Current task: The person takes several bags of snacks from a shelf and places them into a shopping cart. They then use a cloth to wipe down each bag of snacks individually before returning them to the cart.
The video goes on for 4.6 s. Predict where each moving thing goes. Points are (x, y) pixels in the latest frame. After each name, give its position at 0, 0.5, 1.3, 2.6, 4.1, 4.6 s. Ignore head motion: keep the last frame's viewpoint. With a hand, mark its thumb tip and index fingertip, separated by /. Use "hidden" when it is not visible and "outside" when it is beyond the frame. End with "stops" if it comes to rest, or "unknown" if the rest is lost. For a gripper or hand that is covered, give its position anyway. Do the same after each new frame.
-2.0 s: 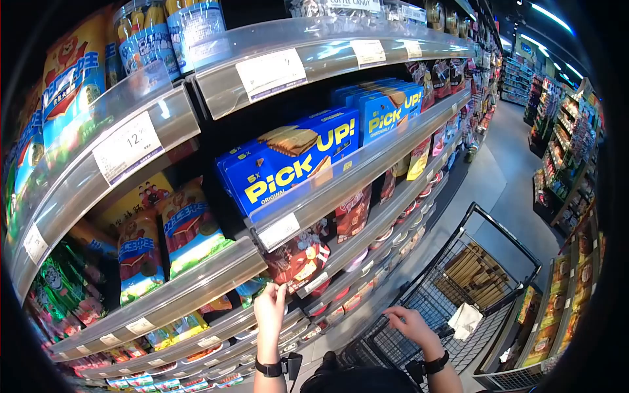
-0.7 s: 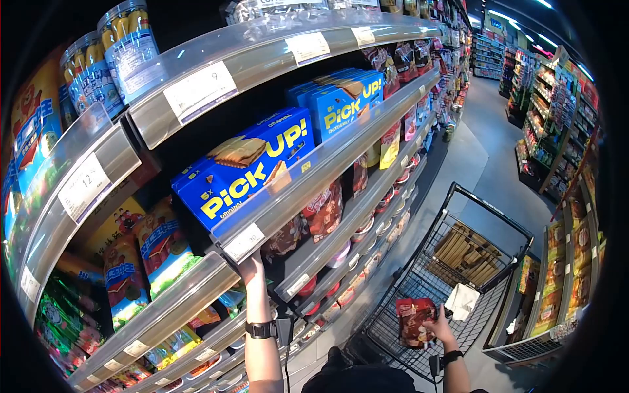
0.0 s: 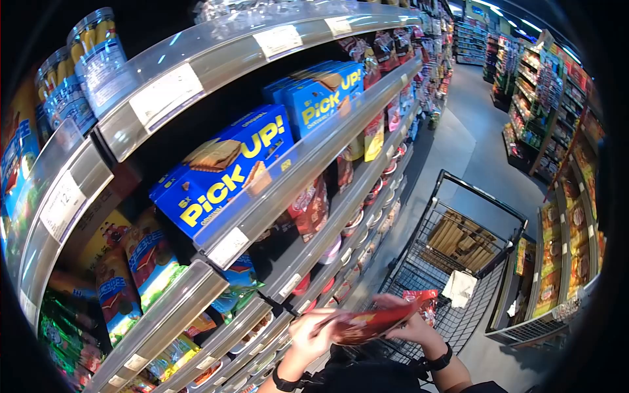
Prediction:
red and brown snack bag: (369, 323) (419, 310) (423, 322) hidden hidden hidden
red and brown snack bag: (310, 208) (310, 203) (381, 288) (404, 294) (402, 309) (409, 315)
left hand: (335, 318)/(332, 314) (299, 210)/(285, 200) (361, 279)/(370, 274) (388, 282)/(389, 272) (332, 228)/(309, 211) (267, 210)/(253, 206)
right hand: (382, 338)/(382, 301) (432, 301)/(430, 301) (416, 299)/(408, 284) (420, 302)/(416, 287) (419, 310)/(413, 306) (429, 312)/(429, 308)

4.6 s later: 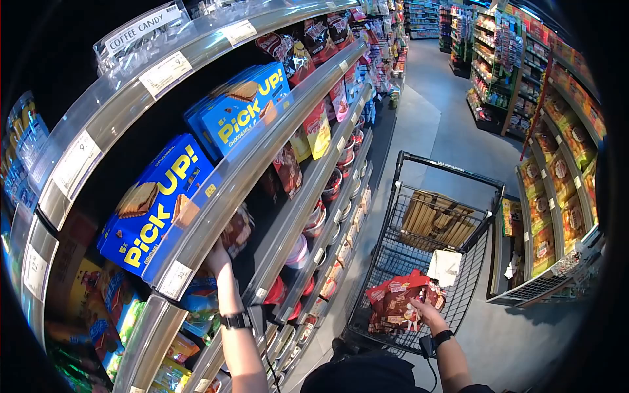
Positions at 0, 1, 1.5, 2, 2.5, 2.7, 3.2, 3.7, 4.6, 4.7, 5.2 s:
red and brown snack bag: (236, 230) (391, 294) (397, 298) (406, 290) hidden hidden hidden hidden hidden hidden hidden
red and brown snack bag: hidden hidden (265, 182) (260, 207) (295, 305) (330, 312) (425, 311) (419, 312) hidden hidden hidden
red and brown snack bag: (287, 170) (287, 170) (287, 170) (287, 170) (287, 170) (287, 170) (287, 170) (274, 172) (323, 291) (354, 280) (410, 289)
left hand: (217, 232)/(206, 229) (329, 271)/(308, 251) (274, 182)/(250, 175) (227, 206)/(225, 209) (269, 319)/(280, 314) (302, 320)/(307, 314) (283, 171)/(269, 165) (252, 166)/(252, 166) (280, 301)/(290, 288) (258, 304)/(279, 289) (268, 313)/(282, 306)
right hand: (413, 300)/(413, 295) (402, 305)/(406, 297) (402, 313)/(413, 302) (411, 312)/(420, 300) (341, 304)/(329, 293) (355, 311)/(351, 305) (431, 320)/(428, 315) (430, 319)/(445, 316) (341, 298)/(336, 282) (364, 276)/(352, 274) (429, 293)/(426, 284)

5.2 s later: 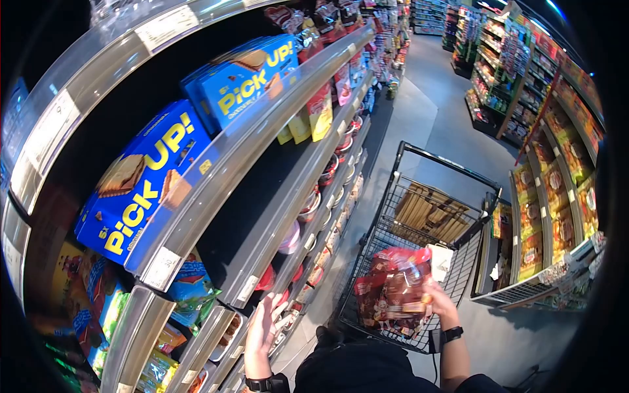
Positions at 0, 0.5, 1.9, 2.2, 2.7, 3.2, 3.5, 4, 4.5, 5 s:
black wire shopping cart: (423, 248) (423, 248) (423, 216) (424, 197) (420, 177) (420, 177) (419, 176) (418, 180) (421, 170) (421, 170)
red and brown snack bag: (401, 282) (422, 306) (427, 226) stops
bunch of yellow and red snack bags: hidden (293, 127) (293, 127) (293, 127) (293, 127) (313, 112) (313, 119) (281, 159) (374, 192) (419, 195)
left hand: (261, 303)/(275, 295) (323, 315)/(320, 304) (261, 273)/(247, 255) (266, 256)/(236, 233) (313, 138)/(292, 128) (319, 121)/(298, 108) (305, 105)/(291, 105) (249, 140)/(251, 139) (350, 163)/(349, 163) (411, 170)/(411, 170)
right hand: (424, 288)/(420, 279) (435, 310)/(434, 303) (458, 263)/(464, 258) (459, 239)/(465, 233) (457, 213)/(461, 207) (457, 215)/(461, 209) (458, 215)/(462, 209) (457, 219)/(461, 212) (430, 177)/(426, 168) (437, 178)/(428, 158)

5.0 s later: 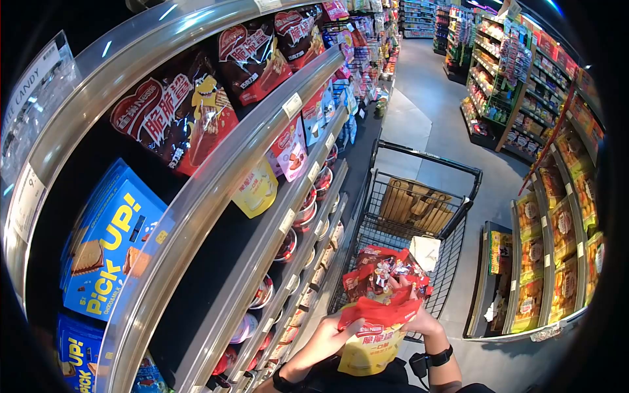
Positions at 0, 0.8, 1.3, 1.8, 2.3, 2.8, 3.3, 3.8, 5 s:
bunch of yellow and red snack bags: (374, 334) (405, 254) (379, 222) stops
yellow and red snack bag: (255, 189) (255, 189) (255, 189) (250, 205) (302, 285) (414, 246) (421, 232) (415, 234) (402, 224)
bunch of pink and red snack bags: (290, 150) (290, 150) (290, 150) (290, 150) (290, 150) (290, 150) (290, 150) (293, 146) (264, 171)
left hand: (359, 322)/(362, 316) (277, 279)/(272, 263) (235, 224)/(215, 213) (207, 196)/(212, 186) (270, 261)/(279, 256) (255, 203)/(253, 199) (270, 167)/(253, 157) (282, 141)/(262, 137) (243, 152)/(238, 152)
right hand: (397, 330)/(400, 277) (418, 239)/(419, 235) (404, 248)/(412, 227) (422, 270)/(421, 259) (320, 286)/(311, 274) (431, 246)/(429, 243) (450, 274)/(467, 258) (419, 239)/(433, 235) (436, 239)/(441, 233)

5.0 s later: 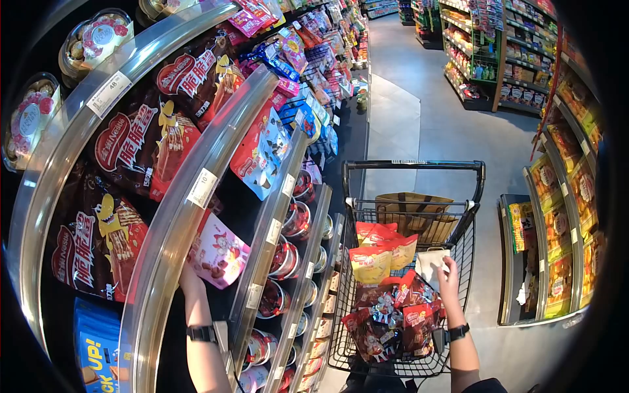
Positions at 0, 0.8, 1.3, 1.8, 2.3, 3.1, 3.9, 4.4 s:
bunch of pink and red snack bags: (215, 251) (412, 295) (425, 267) stops
pink and red snack bag: hidden hidden hidden (208, 208) (208, 208) (201, 212) (203, 235) (214, 294)
left hand: (182, 243)/(183, 239) (412, 282)/(413, 276) (400, 248)/(392, 238) (213, 234)/(206, 226) (185, 197)/(182, 201) (191, 176)/(186, 177) (168, 226)/(167, 224) (171, 298)/(174, 287)
right hand: (439, 269)/(445, 259) (453, 367)/(456, 360) (459, 373)/(468, 364) (452, 327)/(462, 316) (458, 334)/(464, 327) (455, 324)/(465, 325) (448, 323)/(454, 312) (441, 336)/(449, 325)

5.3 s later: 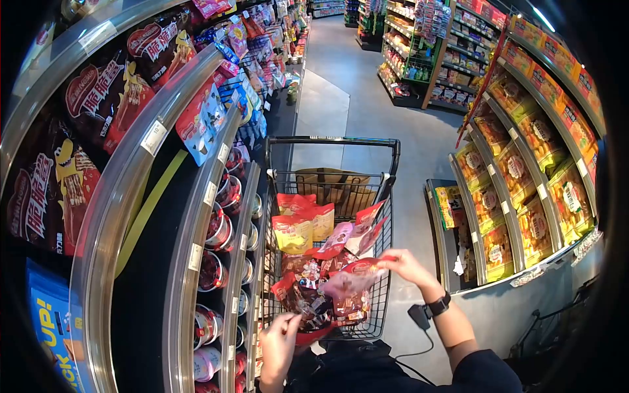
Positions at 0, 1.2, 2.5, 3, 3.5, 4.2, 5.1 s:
white cloth: hidden hidden hidden hidden hidden (329, 191) (300, 334)
pink and red snack bag: (352, 280) (361, 248) stops
pink and red snack bag: (310, 335) (328, 308) (368, 260) (374, 258) (375, 256) (363, 257) (339, 253)
left hand: (296, 318)/(292, 319) (333, 310)/(327, 299) (316, 346)/(313, 345) (342, 256)/(341, 249) (349, 246)/(347, 243) (306, 196)/(305, 191) (298, 339)/(293, 336)
right hand: (379, 265)/(377, 262) (347, 308)/(340, 304) (382, 248)/(379, 242) (392, 259)/(387, 249) (392, 259)/(387, 251) (388, 256)/(384, 241) (333, 351)/(331, 335)

